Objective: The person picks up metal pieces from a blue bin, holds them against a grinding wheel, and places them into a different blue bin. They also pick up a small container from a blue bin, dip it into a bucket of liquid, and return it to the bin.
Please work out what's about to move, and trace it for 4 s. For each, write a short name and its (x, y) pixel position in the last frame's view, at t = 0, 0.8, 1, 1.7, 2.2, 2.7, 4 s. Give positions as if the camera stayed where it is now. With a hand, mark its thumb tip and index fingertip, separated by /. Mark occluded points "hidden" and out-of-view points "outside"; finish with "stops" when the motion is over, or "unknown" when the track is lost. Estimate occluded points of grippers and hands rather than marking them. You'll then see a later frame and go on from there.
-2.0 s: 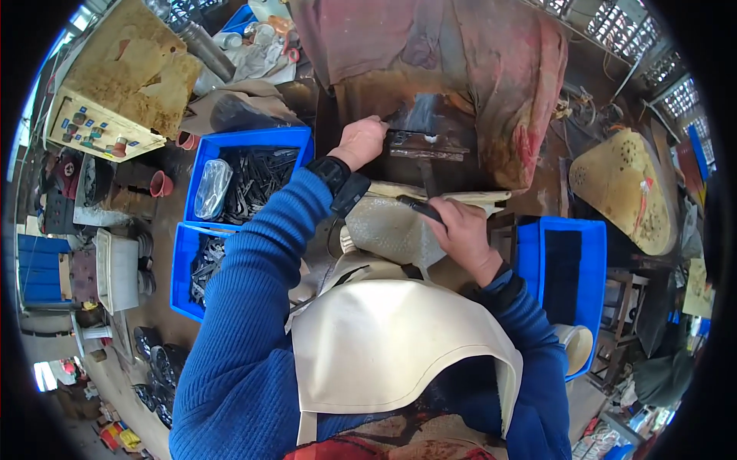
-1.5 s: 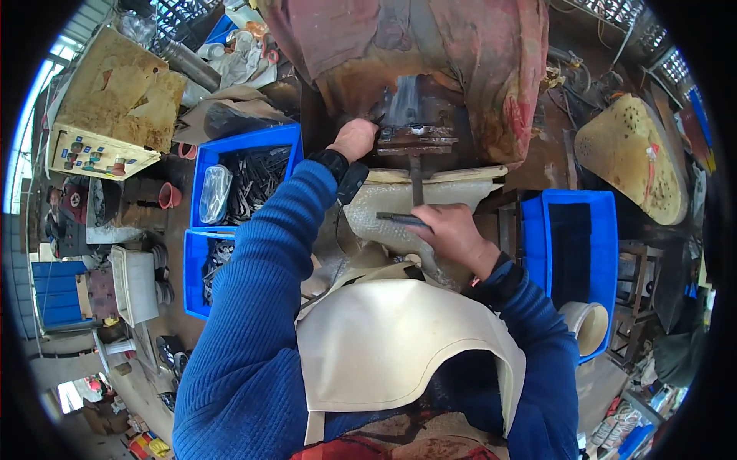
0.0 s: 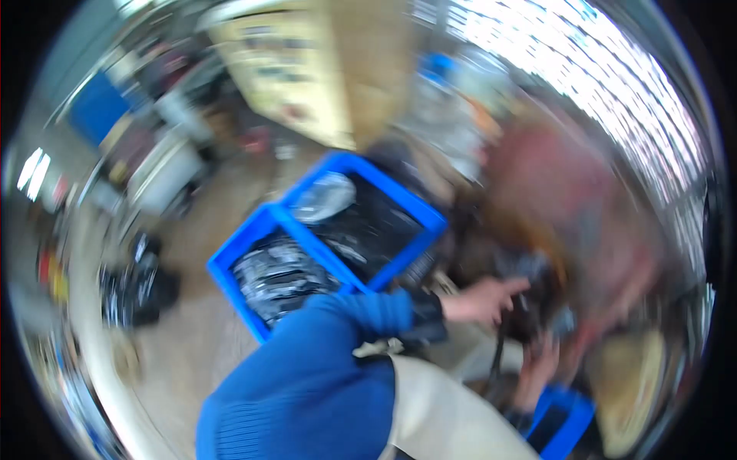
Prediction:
bunch of black metal strips: (557, 328) (568, 315) (556, 314) (570, 318) (582, 326) (593, 351) (582, 369)
metal clamp jig with lever handle: (521, 310) (521, 310) (521, 310) (521, 310) (521, 310) (555, 307) (568, 288)
left hand: (503, 308)/(527, 282) (493, 286)/(502, 277) (495, 283)/(506, 279) (520, 293)/(532, 296) (519, 331)/(536, 329) (557, 340)/(567, 335) (568, 339)/(572, 336)
right hand: (550, 331)/(551, 324) (551, 312)/(549, 314) (544, 325)/(553, 323) (560, 325)/(563, 330) (571, 327)/(569, 330) (586, 352)/(582, 354) (573, 374)/(576, 366)

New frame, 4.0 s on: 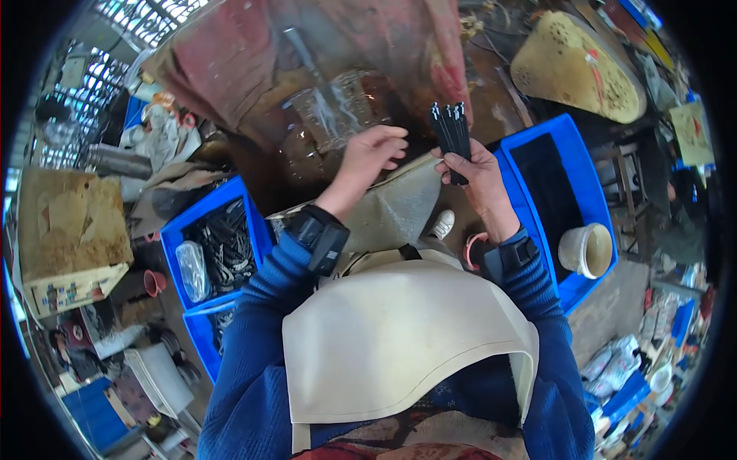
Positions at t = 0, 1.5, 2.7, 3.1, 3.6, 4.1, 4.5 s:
bunch of black metal strips: (453, 140) (293, 170) (279, 186) (381, 121) (509, 176) (569, 214) (594, 232)
left hand: (395, 140)/(399, 132) (289, 187)/(294, 165) (282, 174)/(283, 174) (378, 134)/(387, 132) (386, 131)/(388, 121) (433, 117)/(433, 100) (448, 109)/(442, 93)
right hand: (448, 157)/(444, 145) (309, 175)/(298, 172) (314, 191)/(301, 166) (406, 143)/(403, 127) (560, 215)/(560, 216) (561, 224)/(559, 227) (595, 238)/(594, 244)

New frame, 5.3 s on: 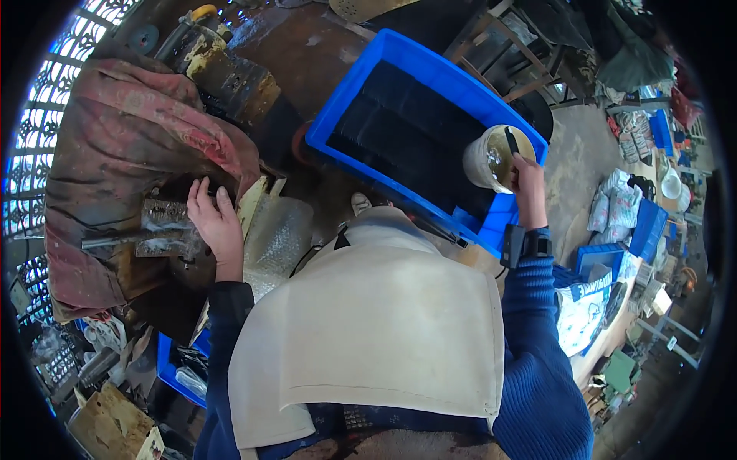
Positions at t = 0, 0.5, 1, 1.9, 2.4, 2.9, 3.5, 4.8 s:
bunch of black metal strips: (512, 145) (417, 103) (410, 101) hidden hidden hidden hidden hidden
metal clamp jig with lever handle: (165, 230) (165, 230) (165, 230) (165, 230) (165, 230) (165, 230) (180, 242) hidden
left hand: (222, 191)/(206, 180) (221, 190)/(207, 179) (224, 190)/(211, 179) (223, 192)/(213, 182) (209, 217)/(200, 205) (187, 360)/(175, 358) (203, 346)/(194, 340) (206, 357)/(186, 350)
right hand: (511, 153)/(509, 164) (416, 94)/(415, 100) (407, 96)/(420, 99) (407, 110)/(425, 96) (397, 95)/(403, 89) (118, 245)/(118, 214) (87, 276)/(87, 255) (93, 286)/(99, 264)

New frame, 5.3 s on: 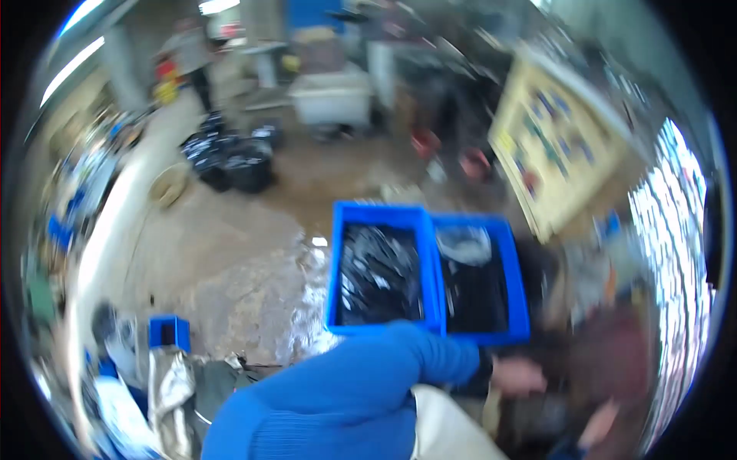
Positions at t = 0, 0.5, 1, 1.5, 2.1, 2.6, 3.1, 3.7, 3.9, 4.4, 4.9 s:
metal clamp jig with lever handle: hidden (560, 358) (561, 364) (567, 368) (555, 374) (559, 375) (557, 378) (556, 380) (556, 379) (556, 379) (551, 388)
black metal strip: hidden hidden hidden hidden hidden hidden (516, 285) (524, 303) (519, 307) (526, 319) (521, 327)
left hand: (531, 389)/(542, 385) (551, 332)/(561, 330) (509, 292)/(517, 289) (493, 273)/(496, 268) (483, 283)/(482, 283) (487, 281)/(485, 280) (515, 297)/(514, 302) (516, 310)/(518, 315) (508, 311)/(517, 315) (495, 325)/(509, 330) (493, 341)/(505, 342)
right hand: (619, 388)/(623, 391) (622, 332)/(621, 343) (624, 335)/(625, 347) (627, 347)/(628, 355) (620, 350)/(621, 360) (628, 352)/(627, 367) (628, 353)/(625, 367) (622, 359)/(623, 365) (623, 360)/(624, 365) (621, 364)/(623, 368) (616, 374)/(618, 380)

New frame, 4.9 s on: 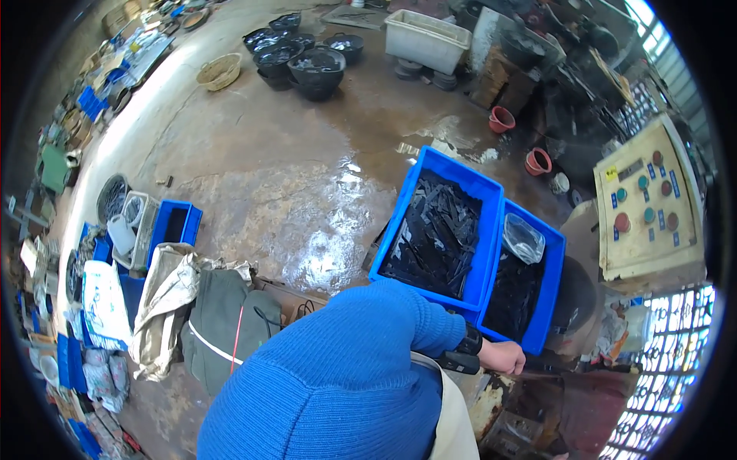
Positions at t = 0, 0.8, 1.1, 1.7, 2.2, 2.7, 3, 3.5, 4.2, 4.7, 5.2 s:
metal clamp jig with lever handle: (512, 435) (524, 436) (528, 436) (523, 433) (523, 433) (523, 433) (523, 433) (523, 433) (536, 426) (528, 416) (524, 417)
black metal strip: hidden (518, 427) (518, 427) (521, 425) (519, 459) (508, 457) (507, 458) stops
black metal strip: (533, 370) (537, 408) (529, 398) (532, 399) (537, 419) (521, 414) (516, 417) (532, 426) hidden hidden hidden
left hand: (505, 370)/(513, 375) (526, 397)/(525, 400) (519, 391)/(516, 390) (523, 395)/(522, 392) (534, 414)/(537, 421) (522, 401)/(522, 410) (521, 399)/(518, 409) (501, 429)/(501, 442) (566, 441)/(574, 442) (577, 429)/(585, 429) (554, 307)/(558, 305)
right hand: (564, 454)/outside (478, 438)/(485, 438) (481, 439)/(487, 437) (519, 438)/(514, 436) (519, 453)/(519, 450) (505, 458)/(500, 459) stops

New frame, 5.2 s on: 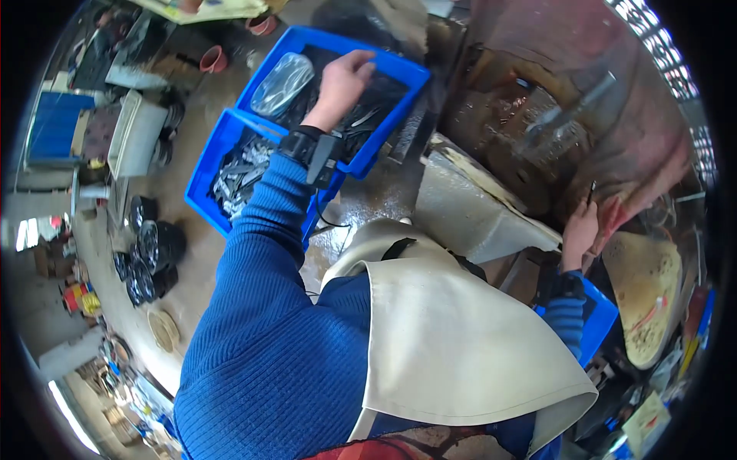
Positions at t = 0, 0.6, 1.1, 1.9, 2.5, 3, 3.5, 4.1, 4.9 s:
black metal strip: hidden hidden hidden (353, 82) (329, 106) (357, 91) (367, 91) (354, 65) (425, 74)
left hand: (374, 68)/(376, 59) (335, 117)/(340, 109) (380, 96)/(383, 93) (356, 84)/(354, 83) (318, 85)/(320, 81) (359, 98)/(360, 90) (367, 104)/(367, 95) (360, 71)/(360, 68) (418, 84)/(419, 66)

